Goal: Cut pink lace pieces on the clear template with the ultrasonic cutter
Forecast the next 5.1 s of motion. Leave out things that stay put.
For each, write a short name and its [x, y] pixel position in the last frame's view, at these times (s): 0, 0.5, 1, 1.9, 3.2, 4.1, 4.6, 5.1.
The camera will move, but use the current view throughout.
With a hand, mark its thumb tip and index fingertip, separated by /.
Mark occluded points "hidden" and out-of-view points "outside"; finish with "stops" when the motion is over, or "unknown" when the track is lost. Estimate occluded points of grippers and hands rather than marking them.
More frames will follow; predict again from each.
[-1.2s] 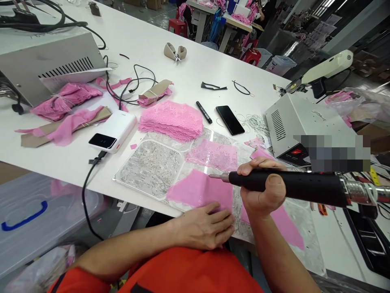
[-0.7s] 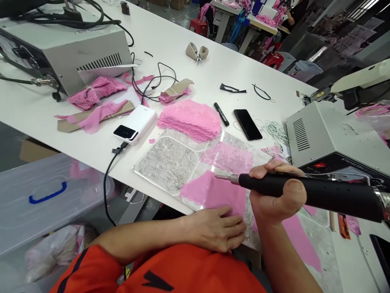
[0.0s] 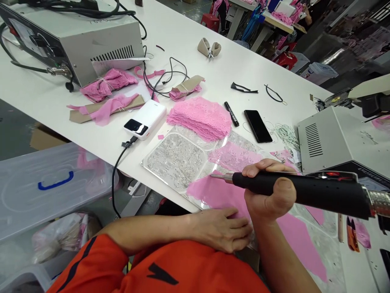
black handheld ultrasonic cutter: [303, 191] [293, 194] [320, 205] [277, 203] outside outside outside outside
left hand: [243, 241]/[246, 236] [243, 242]/[246, 239] [242, 244]/[248, 238] [238, 240]/[234, 241] [272, 234]/[276, 221] [277, 249]/[276, 227] [268, 258]/[269, 236] [267, 258]/[267, 236]
right hand: [277, 177]/[268, 172] [273, 185]/[260, 177] [296, 191]/[275, 181] [251, 192]/[242, 181] outside/[382, 219] outside/[388, 224] outside/[380, 233] outside/[373, 230]

